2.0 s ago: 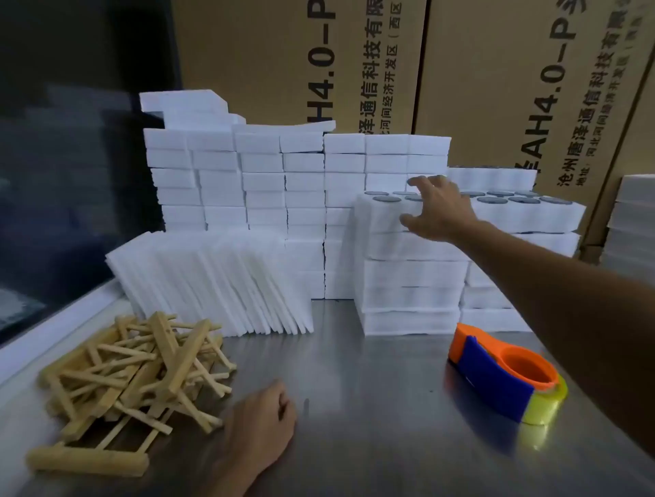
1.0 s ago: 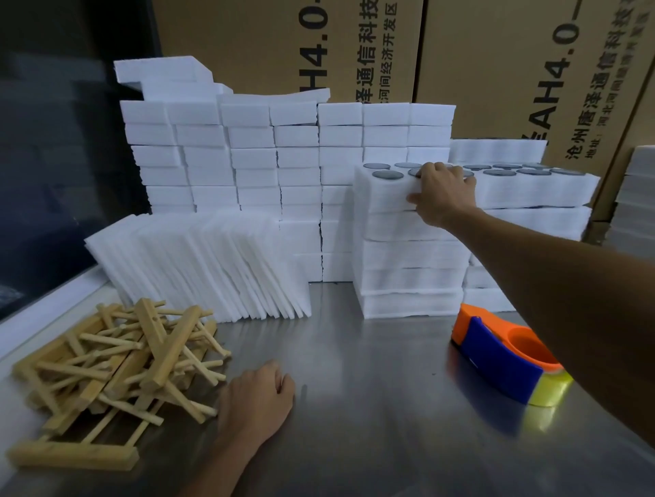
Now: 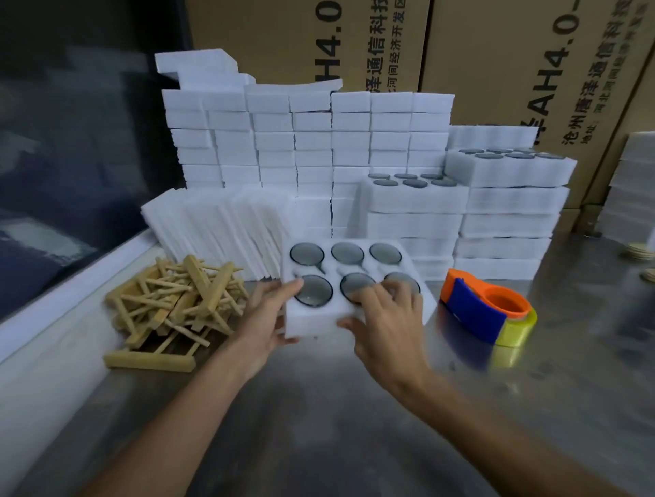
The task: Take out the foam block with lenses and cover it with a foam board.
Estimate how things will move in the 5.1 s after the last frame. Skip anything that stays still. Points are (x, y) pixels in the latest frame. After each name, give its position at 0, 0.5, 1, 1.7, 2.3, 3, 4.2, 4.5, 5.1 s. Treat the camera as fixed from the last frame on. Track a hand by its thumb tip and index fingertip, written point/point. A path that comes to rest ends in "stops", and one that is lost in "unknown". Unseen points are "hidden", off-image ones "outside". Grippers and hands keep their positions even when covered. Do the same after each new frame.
white foam block with six lenses: (353, 287) (369, 337) (367, 341) (344, 352) (345, 354) (345, 358) (348, 390) stops
thin white foam sheet: hidden hidden hidden hidden hidden (296, 236) (346, 297) (345, 323) (341, 335)
left hand: (305, 278)/(300, 287) (300, 325)/(285, 322) (309, 298)/(318, 303) (300, 313)/(310, 305) (301, 323)/(300, 309) (305, 325)/(306, 310) (312, 299)/(308, 289) (311, 314)/(303, 325) (310, 316)/(295, 299)
right hand: (345, 327)/(359, 308) (334, 362)/(350, 356) (316, 333)/(310, 320) (361, 328)/(359, 322) (295, 249)/(307, 226) (308, 237)/(307, 232) (375, 284)/(379, 280) (365, 304)/(376, 308) (366, 311)/(373, 301)

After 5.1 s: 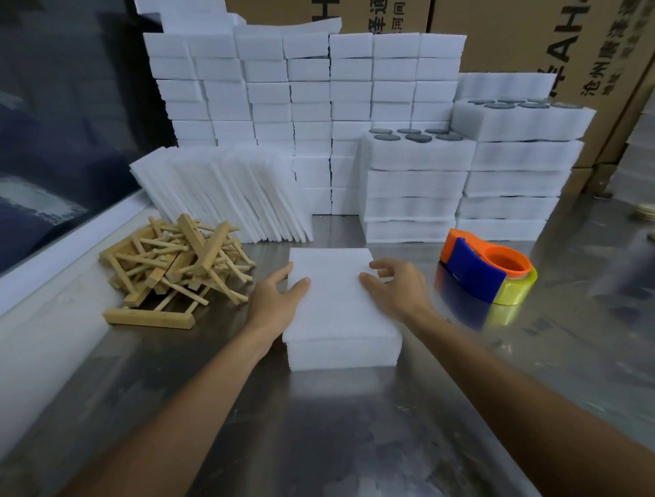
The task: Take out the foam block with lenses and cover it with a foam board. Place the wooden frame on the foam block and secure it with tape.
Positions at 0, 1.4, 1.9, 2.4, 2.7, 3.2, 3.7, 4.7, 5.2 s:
wooden frame with three pegs: (216, 254) hidden (219, 248) (307, 233) (328, 257) (328, 278) (329, 277) (319, 286) (319, 286)
orange and blue tape dispenser: (488, 267) (488, 267) (488, 267) (488, 267) (488, 267) (488, 267) (482, 265) (381, 257) (372, 265)
left hand: (306, 275)/(291, 259) (244, 247)/(226, 232) (214, 242)/(203, 249) (274, 228)/(282, 244) (305, 260)/(308, 277) (310, 276)/(305, 295) (311, 274)/(310, 287) (334, 256)/(342, 223) (314, 242)/(320, 233)
right hand: (363, 271)/(371, 261) (351, 279)/(363, 263) (352, 279)/(364, 263) (337, 234)/(337, 237) (346, 286)/(342, 287) (346, 296)/(341, 300) (466, 265)/(500, 263) (407, 285)/(409, 268) (394, 281)/(395, 271)

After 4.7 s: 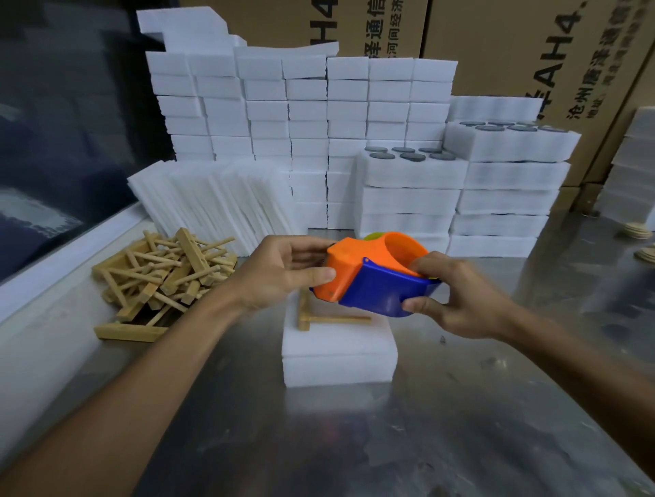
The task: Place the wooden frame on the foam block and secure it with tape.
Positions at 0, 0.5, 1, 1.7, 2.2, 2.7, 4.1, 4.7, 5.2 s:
wooden frame with three pegs: (321, 308) (321, 308) (321, 308) (321, 308) (321, 308) (321, 308) (314, 302) (321, 293) (324, 293)
orange and blue tape dispenser: (377, 274) (362, 282) (367, 268) (379, 268) (361, 271) (360, 272) (364, 271) (410, 261) (468, 263)
left hand: (331, 274)/(339, 241) (311, 260)/(317, 251) (302, 251)/(308, 257) (259, 284)/(261, 287) (252, 305)/(257, 303) (280, 311)/(278, 324) (328, 316)/(317, 255) (327, 317)/(327, 280) (324, 320)/(328, 284)
right hand: (403, 303)/(404, 286) (389, 299)/(391, 289) (374, 249)/(389, 265) (360, 240)/(387, 248) (336, 251)/(371, 251) (337, 255)/(368, 252) (339, 253)/(366, 254) (388, 246)/(416, 248) (453, 244)/(477, 252)

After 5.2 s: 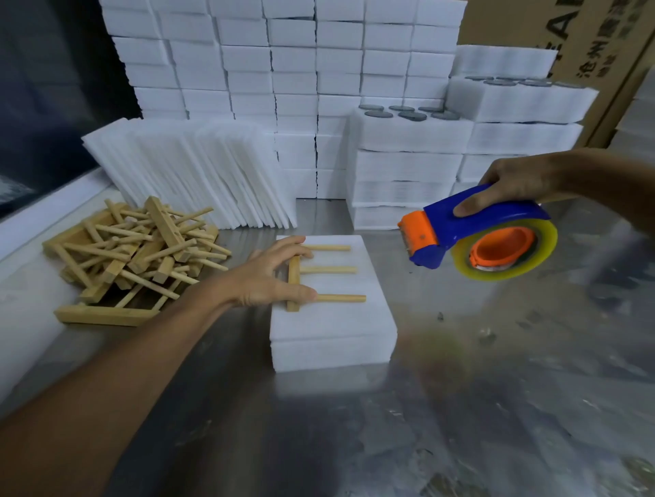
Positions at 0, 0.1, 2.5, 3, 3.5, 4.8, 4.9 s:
orange and blue tape dispenser: (478, 235) (478, 239) hidden (432, 270) (434, 269) (505, 272) (505, 272)
left hand: (313, 300)/(317, 259) (313, 300)/(317, 258) (315, 300)/(319, 260) (312, 300)/(317, 259) (312, 299)/(316, 258) (296, 265)/(295, 264) (291, 269)/(288, 271)

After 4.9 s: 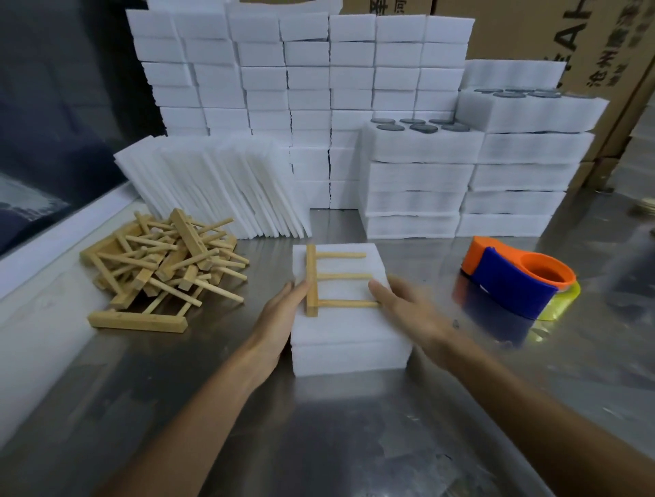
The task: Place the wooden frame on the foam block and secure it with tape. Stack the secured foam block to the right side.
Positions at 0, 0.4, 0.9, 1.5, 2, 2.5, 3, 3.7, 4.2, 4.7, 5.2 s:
white foam block with six lenses: (351, 344) (354, 346) (361, 337) (448, 296) (488, 289) (533, 281) (533, 281) (549, 283) (540, 288) stops
thin white foam sheet: (346, 292) (347, 293) (356, 292) (444, 266) (486, 262) (535, 257) (535, 257) (548, 262) (557, 264) stops
wooden frame with three pegs: (332, 277) (334, 278) (339, 276) (432, 252) (473, 249) (521, 245) (521, 245) (528, 248) (543, 252) stops
orange and blue tape dispenser: (520, 279) (520, 279) (517, 271) (531, 217) (442, 231) (398, 250) (343, 277) (364, 281) (389, 277) (427, 263) (451, 258)
left hand: (310, 276)/(306, 279) (313, 294)/(322, 290) (347, 314)/(332, 292) (439, 276)/(404, 267) unknown
right hand: (372, 281)/(364, 283) (376, 294)/(364, 291) (485, 276)/(521, 255) (509, 220)/(541, 234) (416, 240)/(451, 252) (376, 259)/(404, 265) (323, 286)/(352, 289) (506, 280)/(525, 250) (463, 218)/(479, 186) (408, 153)/(419, 126) (413, 142)/(424, 128)

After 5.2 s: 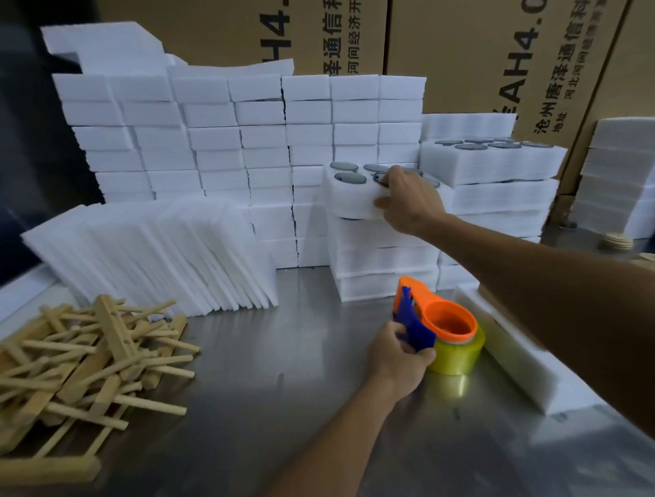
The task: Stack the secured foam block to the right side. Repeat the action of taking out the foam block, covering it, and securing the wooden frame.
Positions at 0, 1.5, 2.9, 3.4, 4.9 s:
white foam block with six lenses: (384, 191) (309, 440) (306, 405) (300, 411) (301, 401)
left hand: (431, 353)/(413, 335) (227, 435)/(209, 469) (274, 375)/(267, 350) (260, 386)/(257, 362) (260, 386)/(255, 358)
right hand: (380, 198)/(390, 183) (378, 401)/(384, 370) outside/(313, 445) (286, 321)/(291, 305) (299, 224)/(304, 220)

